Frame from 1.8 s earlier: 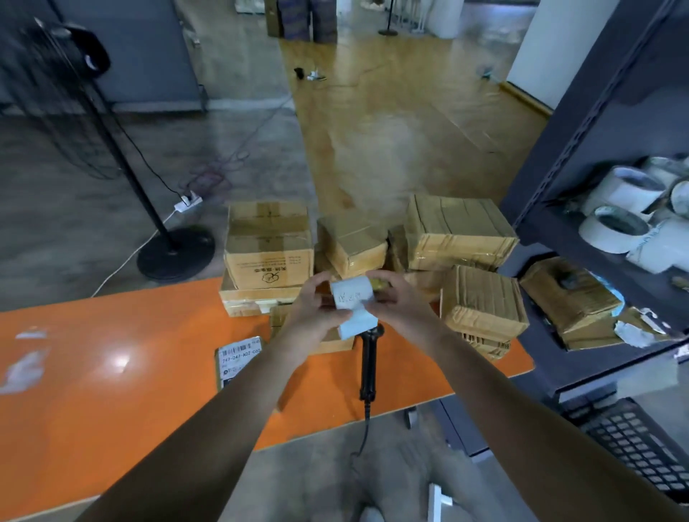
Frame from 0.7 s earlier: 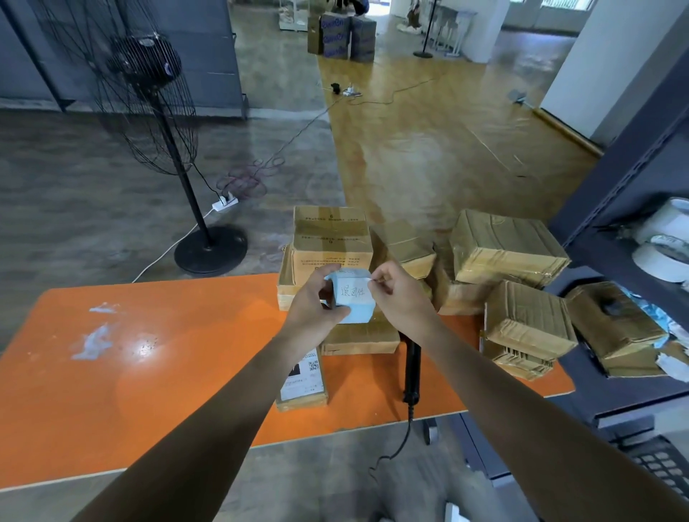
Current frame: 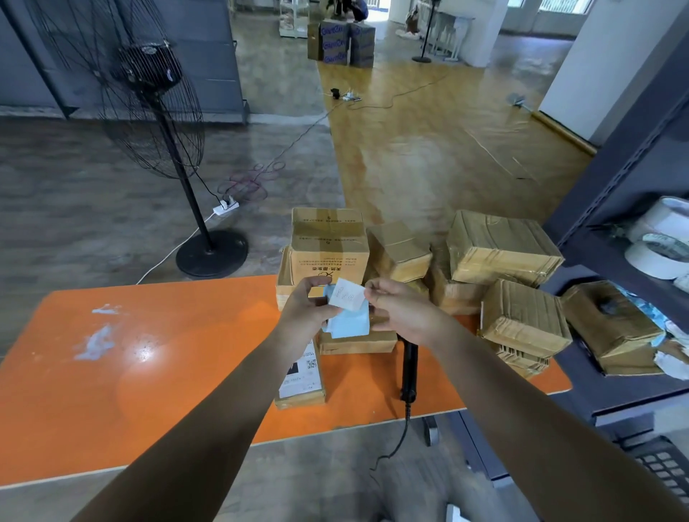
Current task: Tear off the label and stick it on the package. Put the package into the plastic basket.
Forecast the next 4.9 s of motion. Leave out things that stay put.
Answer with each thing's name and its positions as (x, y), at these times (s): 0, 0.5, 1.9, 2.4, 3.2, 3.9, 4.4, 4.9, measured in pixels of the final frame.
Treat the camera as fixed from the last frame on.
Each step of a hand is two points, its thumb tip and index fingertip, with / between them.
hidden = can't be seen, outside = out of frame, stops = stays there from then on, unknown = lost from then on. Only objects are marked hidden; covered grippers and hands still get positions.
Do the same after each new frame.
blue label roll: (347, 313) (394, 323) (432, 368) (441, 365) stops
small white sticker label: (348, 295) (382, 298) (409, 339) (355, 339) (297, 383) (298, 383) (301, 379) (393, 375)
small cardboard package with 247 label: (301, 376) (301, 376) (301, 376) (301, 376) (301, 376) (301, 376) (297, 363) (395, 356)
left hand: (342, 308)/(333, 284) (366, 307)/(367, 295) (395, 347)/(400, 346) (338, 344)/(340, 347) (283, 390)/(275, 394) (285, 386)/(277, 393) (282, 375)/(273, 386) (374, 360)/(363, 371)
right hand: (362, 292)/(359, 292) (401, 296)/(400, 296) (421, 364)/(436, 357) (368, 328)/(366, 332) (313, 368)/(317, 378) (308, 369)/(325, 368) (316, 365)/(323, 368) (418, 365)/(422, 374)

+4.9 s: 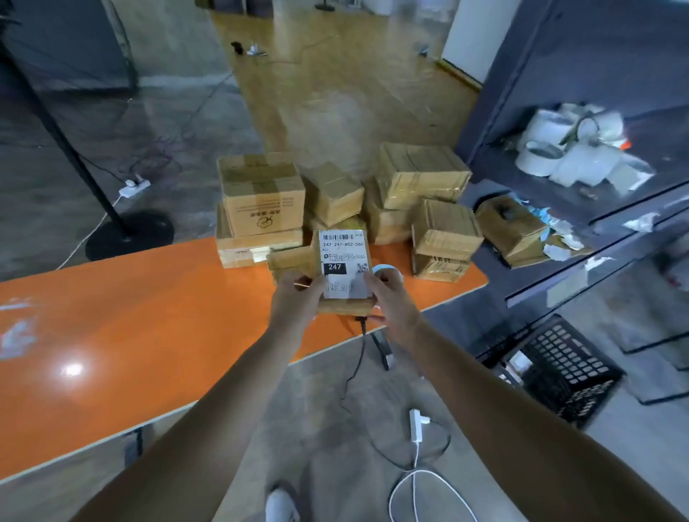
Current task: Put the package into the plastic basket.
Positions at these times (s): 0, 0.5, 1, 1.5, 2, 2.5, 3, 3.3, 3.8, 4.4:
small white sticker label: (346, 286) (655, 403) outside outside (648, 360) (567, 361) (541, 363) (553, 362) hidden hidden
small cardboard package with 247 label: (344, 269) (660, 389) outside outside (646, 354) (567, 358) (537, 356) (550, 356) (572, 358) (572, 358)
left hand: (326, 276)/(319, 290) (616, 376)/(598, 395) outside outside/(660, 338) (620, 353)/(595, 345) (567, 364)/(551, 360) (549, 367)/(535, 358) (559, 365)/(544, 355) (670, 338)/(639, 326) outside
right hand: (365, 273)/(370, 280) outside/(674, 399) outside outside (656, 346)/(651, 355) (572, 350)/(573, 354) (547, 354)/(545, 355) (554, 350)/(552, 351) (659, 328)/(634, 317) outside

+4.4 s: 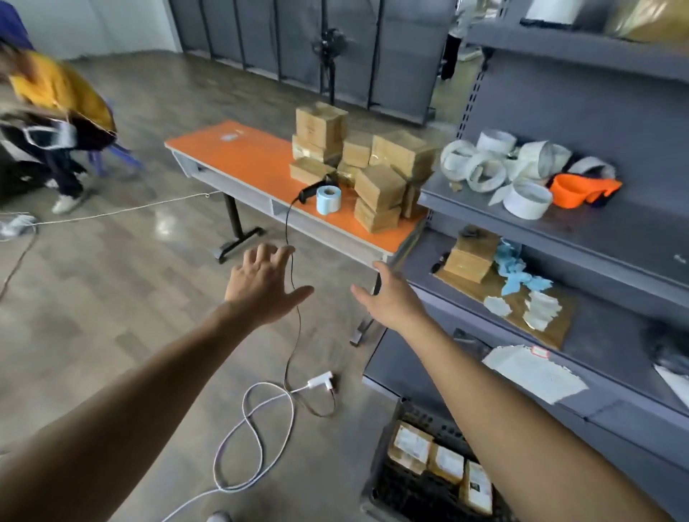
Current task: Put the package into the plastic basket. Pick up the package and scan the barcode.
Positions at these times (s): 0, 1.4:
left hand: (312, 286)/(292, 244) (261, 140)/(260, 126)
right hand: (353, 283)/(375, 261) (282, 146)/(301, 144)

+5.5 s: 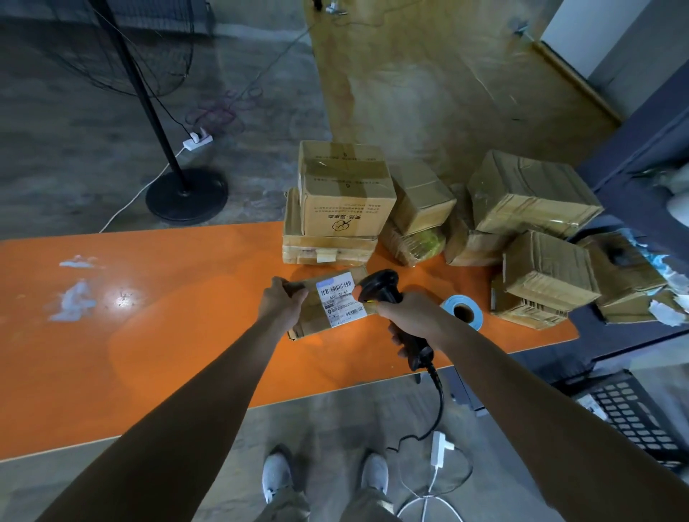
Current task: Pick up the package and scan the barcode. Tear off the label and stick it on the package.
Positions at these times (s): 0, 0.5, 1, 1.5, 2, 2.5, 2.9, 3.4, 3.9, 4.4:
blue label roll: (462, 314) (462, 314) (462, 314) (462, 314) (462, 314) (453, 312) (451, 294) (438, 279) (433, 274) (437, 279)
black barcode scanner: (398, 315) (409, 321) (423, 316) (419, 316) (422, 321) stops
right hand: (376, 312)/(384, 322) (389, 320)/(395, 329) (409, 317)/(409, 318) (404, 313)/(414, 321) (442, 302)/(444, 295) (450, 317)/(450, 290) (459, 299)/(469, 264) (463, 274)/(462, 251) (455, 267)/(451, 258) (460, 258)/(463, 260)

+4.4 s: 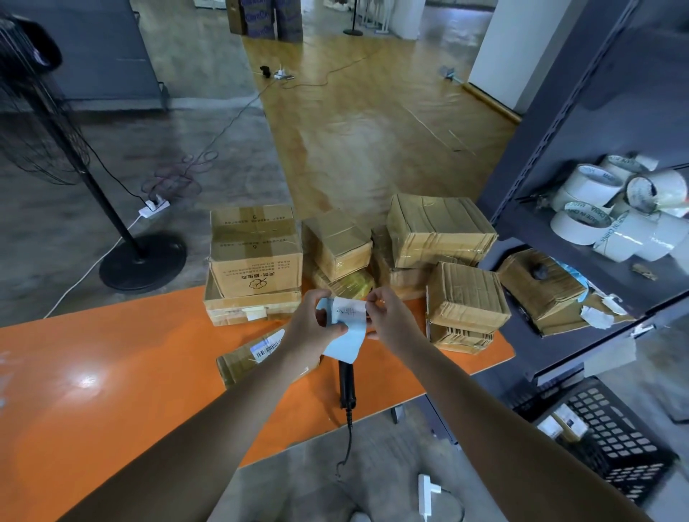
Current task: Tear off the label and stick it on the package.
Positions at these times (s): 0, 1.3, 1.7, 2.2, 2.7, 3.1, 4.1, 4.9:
blue label roll: (343, 327) (394, 343) (390, 347) (393, 355) stops
small white sticker label: (349, 311) (362, 312) (359, 332) (340, 337) (277, 360) (250, 373) (246, 383) (246, 382)
left hand: (345, 328)/(332, 295) (347, 320)/(345, 318) (345, 344)/(346, 342) (324, 350)/(330, 350) (260, 373)/(267, 372) (237, 384)/(237, 397) (241, 391)/(231, 401) (225, 400)/(231, 389)
right hand: (365, 302)/(366, 304) (403, 333)/(409, 298) (392, 354)/(394, 344) (370, 330)/(372, 333) (293, 353)/(292, 361) (267, 361)/(270, 375) (255, 360)/(269, 371) (290, 347)/(300, 335)

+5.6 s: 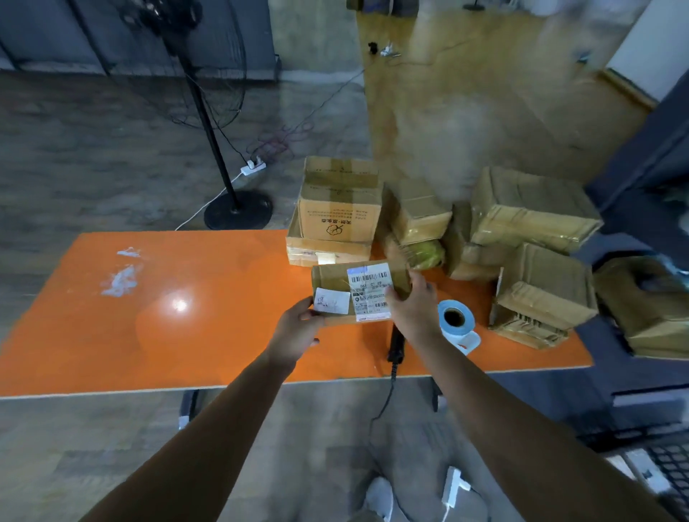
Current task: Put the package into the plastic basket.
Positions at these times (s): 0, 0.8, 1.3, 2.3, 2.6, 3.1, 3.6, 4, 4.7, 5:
oblong cardboard package with barcode: (361, 291) outside hidden outside outside outside outside outside stops
small white sticker label: (332, 301) outside outside outside outside outside hidden hidden outside outside
left hand: (328, 317)/(329, 299) outside outside outside outside outside outside outside/(670, 517) outside outside
right hand: (388, 286)/(407, 269) outside unknown

